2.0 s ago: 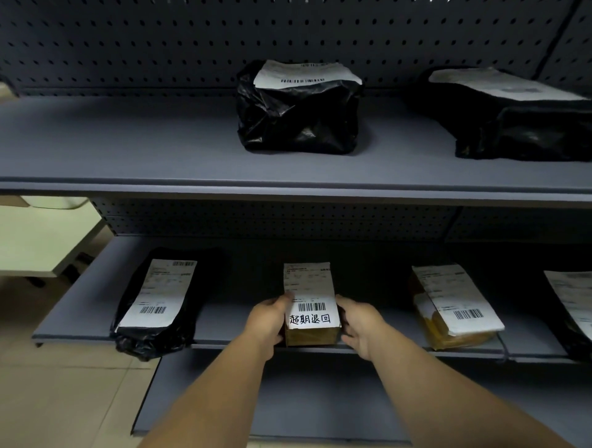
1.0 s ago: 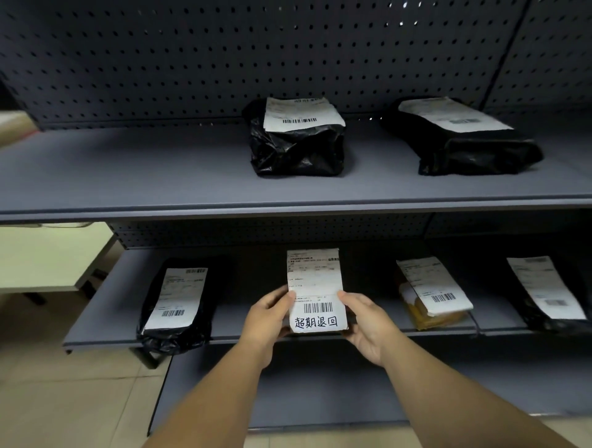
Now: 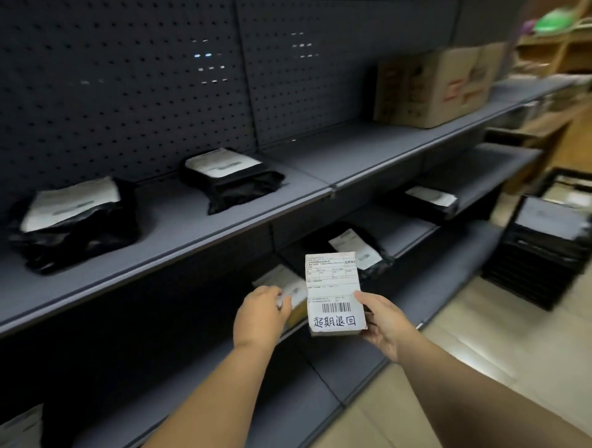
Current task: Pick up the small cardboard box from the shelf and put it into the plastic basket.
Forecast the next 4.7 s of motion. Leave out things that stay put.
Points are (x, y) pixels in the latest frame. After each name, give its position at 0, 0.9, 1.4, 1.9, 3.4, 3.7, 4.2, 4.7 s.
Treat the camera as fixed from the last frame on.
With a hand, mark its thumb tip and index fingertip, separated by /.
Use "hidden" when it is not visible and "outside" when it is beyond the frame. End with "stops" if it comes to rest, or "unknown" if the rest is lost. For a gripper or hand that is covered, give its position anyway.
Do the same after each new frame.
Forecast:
small cardboard box with handwritten label: (334, 294) outside outside outside outside outside (580, 172) (569, 183)
left hand: (285, 292)/(279, 287) (562, 221)/(544, 219) (590, 193)/(574, 193) (582, 150)/(570, 152) outside/(591, 142) (591, 143)/(591, 149) (569, 167)/(571, 167) (559, 179)/(561, 179)
right hand: (353, 294)/(350, 297) outside outside outside outside outside (590, 171)/(586, 175) (578, 183)/(574, 184)

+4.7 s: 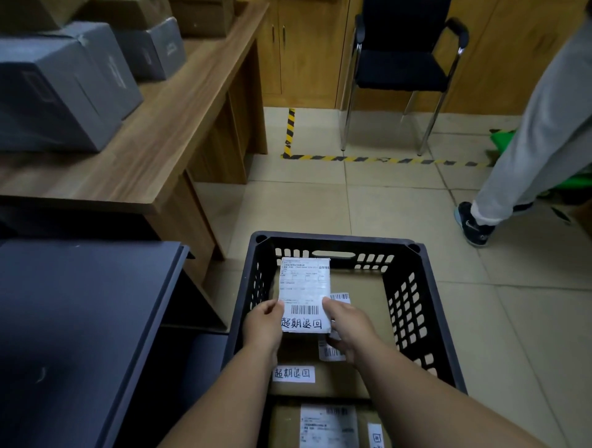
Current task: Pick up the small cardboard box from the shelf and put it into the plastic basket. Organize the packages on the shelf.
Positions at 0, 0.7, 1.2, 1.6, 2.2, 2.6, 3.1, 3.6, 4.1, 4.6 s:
left hand: (281, 300)/(285, 299) (275, 293)/(279, 291) (279, 295)/(274, 293) (306, 374)/(288, 363) unknown
right hand: (323, 301)/(317, 305) (323, 292)/(317, 294) (344, 306)/(347, 292) (401, 364)/(396, 332) unknown

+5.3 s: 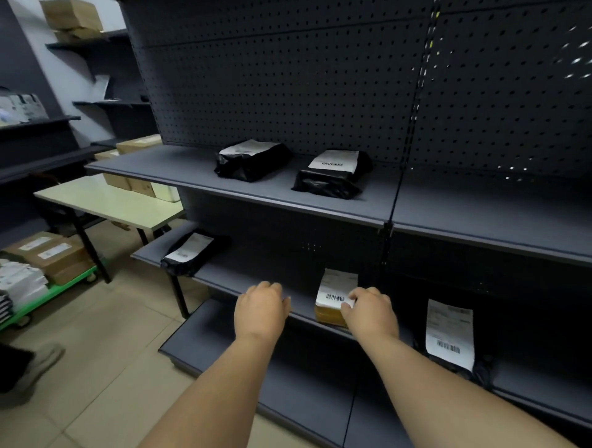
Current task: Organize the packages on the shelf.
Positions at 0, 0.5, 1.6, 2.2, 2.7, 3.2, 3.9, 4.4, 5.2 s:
small yellow-taped box with white label: (335, 297) (335, 297) (336, 293) (332, 282) (333, 286) (329, 290) stops
left hand: (286, 289)/(277, 290) (305, 274)/(300, 277) (323, 278)/(322, 286) (314, 277)/(315, 274) (315, 281)/(316, 277) (314, 280)/(312, 281) (311, 279)/(307, 284) (318, 277)/(315, 275) (413, 308)/(401, 306)
right hand: (347, 296)/(350, 290) (352, 288)/(357, 284) (348, 292)/(344, 300) (344, 292)/(343, 290) (344, 296)/(343, 295) (338, 293)/(339, 301) (339, 290)/(338, 301) (351, 290)/(360, 287) (463, 333)/(472, 325)

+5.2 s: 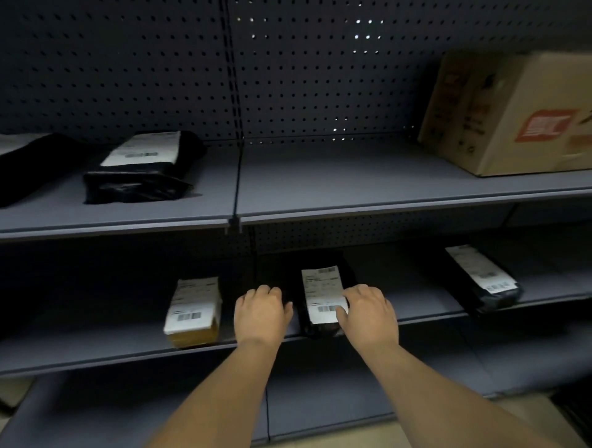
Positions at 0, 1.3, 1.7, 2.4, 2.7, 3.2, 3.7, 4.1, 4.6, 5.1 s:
black package with plain shipping label: (323, 297) (323, 297) (327, 299) (330, 301) (339, 303) (361, 309) (365, 308) (349, 305) (331, 305) (330, 304)
left hand: (290, 296)/(279, 297) (305, 296)/(301, 305) (304, 291)/(308, 299) (311, 294)/(307, 295) (315, 305)/(317, 299) (336, 320)/(337, 307) (340, 319)/(340, 306) (327, 309)/(326, 299) (312, 304)/(308, 299) (309, 299)/(300, 296)
right hand: (337, 300)/(341, 288) (364, 297)/(367, 295) (350, 290)/(352, 297) (347, 291)/(347, 297) (357, 297)/(354, 299) (381, 311)/(378, 304) (385, 312)/(382, 305) (366, 307)/(364, 302) (348, 303)/(347, 301) (348, 295)/(353, 299)

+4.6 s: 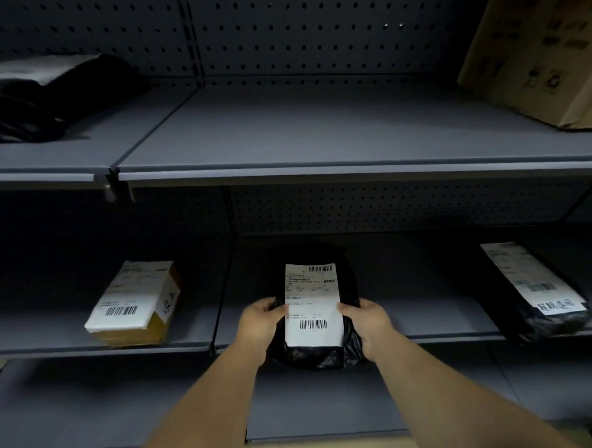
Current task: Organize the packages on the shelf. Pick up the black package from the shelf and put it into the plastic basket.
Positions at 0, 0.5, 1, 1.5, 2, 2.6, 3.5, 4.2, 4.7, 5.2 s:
black package with handwritten label: (530, 285) (530, 285) (530, 285) (530, 285) (530, 285) (530, 285) (531, 284) (520, 284) (562, 284) outside
left hand: (286, 304)/(284, 297) (285, 297)/(276, 291) (322, 290)/(313, 285) (483, 343)/(459, 333) outside outside (510, 276)/(481, 281) (493, 276)/(474, 279) (544, 283)/(516, 274) outside
right hand: (335, 307)/(336, 303) (337, 296)/(345, 300) (376, 290)/(380, 271) (544, 344)/(531, 312) outside outside (573, 282)/(562, 294) (551, 266)/(532, 287) outside/(574, 292) outside

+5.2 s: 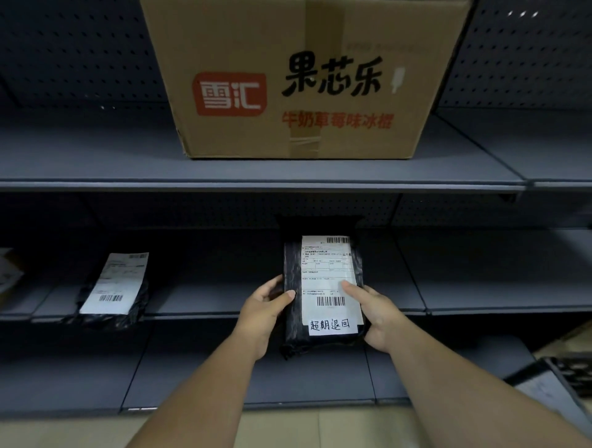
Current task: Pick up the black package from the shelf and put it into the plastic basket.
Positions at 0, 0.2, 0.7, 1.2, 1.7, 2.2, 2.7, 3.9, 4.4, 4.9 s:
black package with handwritten label: (324, 285) (332, 290) (362, 294) (441, 327) outside outside outside outside outside outside
left hand: (293, 295)/(288, 276) (299, 299)/(295, 280) (327, 295)/(326, 276) (396, 299)/(395, 288) (523, 335)/(507, 326) outside outside outside outside outside
right hand: (336, 284)/(340, 285) (343, 291)/(344, 292) (374, 298)/(369, 301) (456, 336)/(446, 342) outside outside outside outside outside outside

